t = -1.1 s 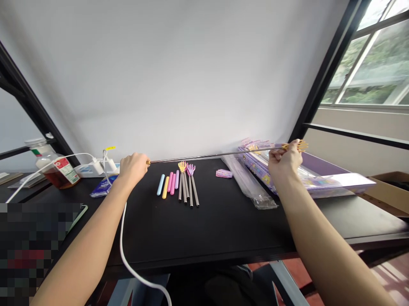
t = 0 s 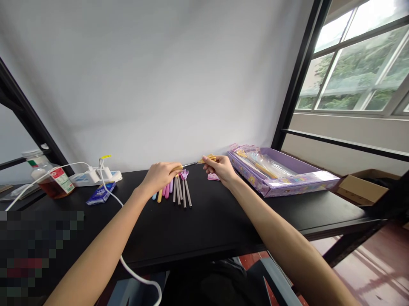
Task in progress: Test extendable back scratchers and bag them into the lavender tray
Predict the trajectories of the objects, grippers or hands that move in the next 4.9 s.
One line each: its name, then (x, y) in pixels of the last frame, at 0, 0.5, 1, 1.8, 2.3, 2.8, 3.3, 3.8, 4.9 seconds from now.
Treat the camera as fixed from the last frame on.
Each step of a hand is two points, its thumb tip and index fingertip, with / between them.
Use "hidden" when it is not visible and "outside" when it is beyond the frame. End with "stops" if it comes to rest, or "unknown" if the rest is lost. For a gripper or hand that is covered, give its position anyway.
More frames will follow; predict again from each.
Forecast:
yellow extendable back scratcher: (192, 164) (211, 157) (194, 162) (196, 159) (199, 159) (209, 161) (191, 165) (188, 174) (187, 176)
clear plastic bag: hidden hidden hidden hidden hidden hidden hidden (234, 175) (223, 161)
left hand: (183, 169)/(181, 172) (138, 167)/(142, 166) (178, 170)/(180, 171) (166, 171)/(164, 176) (149, 177)/(150, 177) (141, 177)/(142, 176) (185, 171)/(181, 177) (184, 178)/(185, 182) (183, 178)/(182, 183)
right hand: (201, 156)/(205, 165) (290, 147)/(284, 153) (209, 153)/(212, 162) (228, 141)/(230, 154) (263, 139)/(258, 152) (286, 146)/(279, 153) (199, 158)/(202, 168) (229, 169)/(231, 166) (224, 148)/(227, 155)

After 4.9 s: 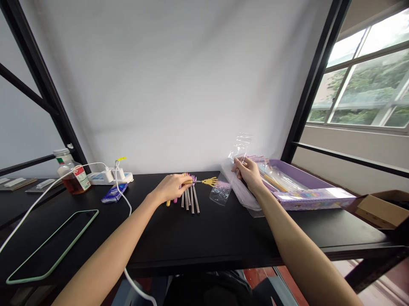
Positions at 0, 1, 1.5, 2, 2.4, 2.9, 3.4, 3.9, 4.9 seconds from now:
yellow extendable back scratcher: (196, 182) (201, 190) (199, 188) (201, 188) (201, 183) (199, 183) (203, 182) (205, 184) (207, 180)
clear plastic bag: (232, 170) (253, 174) (252, 173) (247, 175) (250, 169) (249, 169) (248, 170) (250, 168) (235, 173)
left hand: (192, 184)/(191, 188) (197, 192)/(196, 195) (196, 189)/(190, 193) (198, 189)/(194, 189) (196, 185)/(193, 187) (195, 185)/(193, 184) (199, 186)/(197, 185) (200, 188)/(198, 186) (207, 189)/(199, 190)
right hand: (234, 157)/(236, 164) (256, 162)/(259, 164) (255, 165)/(257, 164) (246, 166)/(249, 165) (250, 167)/(252, 164) (250, 166)/(252, 164) (246, 165)/(248, 164) (244, 163)/(248, 160) (222, 166)/(221, 168)

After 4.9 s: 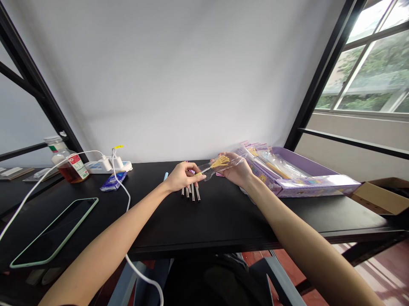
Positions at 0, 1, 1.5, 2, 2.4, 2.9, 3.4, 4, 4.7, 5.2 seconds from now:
yellow extendable back scratcher: (208, 168) (217, 154) (223, 153) (223, 156) (222, 158) (220, 159) (217, 161) (219, 190) (218, 205) (219, 204)
clear plastic bag: (238, 161) (228, 153) (232, 151) (228, 159) (227, 159) (221, 163) (218, 163) (219, 192) (221, 211) (224, 207)
left hand: (208, 177)/(200, 178) (197, 165)/(191, 163) (203, 171)/(203, 161) (204, 176)/(199, 171) (206, 178)/(197, 175) (205, 182)/(210, 172) (208, 180)/(200, 171) (212, 193)/(212, 186) (203, 170)/(201, 162) (205, 173)/(210, 171)
right hand: (224, 154)/(223, 156) (223, 152)/(221, 156) (214, 159)/(212, 162) (216, 155)/(209, 158) (213, 159)/(209, 163) (216, 157)/(214, 164) (209, 165)/(206, 168) (211, 166)/(213, 170) (204, 189)/(211, 185) (221, 167)/(221, 167)

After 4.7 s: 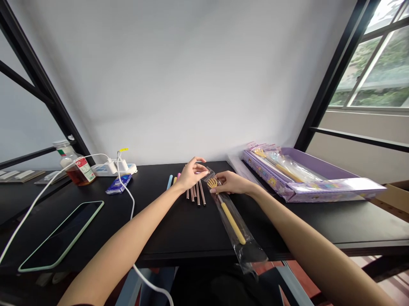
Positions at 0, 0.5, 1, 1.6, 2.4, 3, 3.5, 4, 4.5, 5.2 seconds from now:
small pink label card: hidden hidden (227, 175) (226, 174) (227, 175) (226, 173) (217, 165) (214, 167) stops
left hand: (208, 173)/(206, 164) (210, 176)/(215, 173) (208, 169)/(211, 167) (208, 173)/(214, 174) (209, 173)/(214, 170) (207, 172)/(214, 167) stops
right hand: (210, 193)/(217, 188) (227, 169)/(227, 169) (229, 177)/(226, 172) (225, 177)/(225, 170) (228, 175)/(223, 170) (225, 174)/(224, 170) (220, 163)/(216, 163) (219, 165)/(212, 165) stops

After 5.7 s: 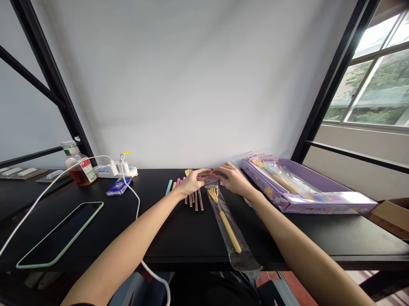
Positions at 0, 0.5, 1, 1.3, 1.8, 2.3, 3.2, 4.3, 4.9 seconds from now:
yellow extendable back scratcher: (224, 218) (224, 217) (221, 210) (223, 212) (229, 215) (230, 216) (228, 212) (216, 182) (279, 153)
clear plastic bag: (227, 221) (227, 222) (225, 214) (227, 216) (233, 218) (234, 220) (232, 218) (219, 184) (278, 153)
small pink label card: (211, 178) (211, 179) (208, 178) (209, 178) (211, 180) (210, 182) (211, 173) (193, 150) (266, 120)
left hand: (206, 186)/(214, 172) (211, 180)/(214, 172) (211, 173)/(211, 173) (210, 172)/(211, 170) (210, 172)/(211, 169) (209, 174)/(213, 170) (218, 180)/(213, 167) (215, 172)/(212, 177) (245, 187)/(249, 182)
right hand: (218, 175)/(210, 175) (217, 177)/(209, 177) (217, 181)/(209, 182) (217, 180)/(207, 179) (219, 176)/(213, 175) (216, 176)/(217, 173) (218, 172)/(216, 168) (214, 182)/(220, 190) (276, 156)/(277, 155)

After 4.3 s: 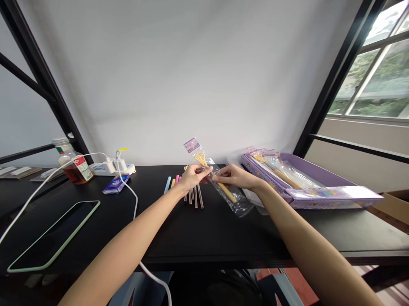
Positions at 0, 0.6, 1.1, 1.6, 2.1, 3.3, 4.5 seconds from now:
yellow extendable back scratcher: (216, 178) (281, 148) (281, 173) hidden hidden hidden hidden
clear plastic bag: (219, 180) (280, 148) (283, 173) hidden hidden hidden hidden
small pink label card: (192, 145) (269, 113) (262, 152) hidden hidden hidden hidden
metal rod with purple claw: (200, 194) (200, 194) (200, 194) (200, 194) (200, 194) (210, 191) (210, 188)
metal rod with yellow claw: hidden (190, 181) (190, 181) (190, 181) (190, 181) (190, 181) (199, 186)
left hand: (215, 168)/(212, 173) (246, 183)/(250, 177) (271, 186)/(274, 177) (234, 174)/(234, 178) (183, 171)/(181, 171) (171, 186)/(175, 178) (175, 188)/(176, 186)
right hand: (214, 179)/(220, 186) (278, 150)/(279, 149) (286, 173)/(279, 165) (249, 155)/(245, 155) (214, 176)/(211, 178) (204, 185)/(205, 186) (195, 188)/(199, 192)

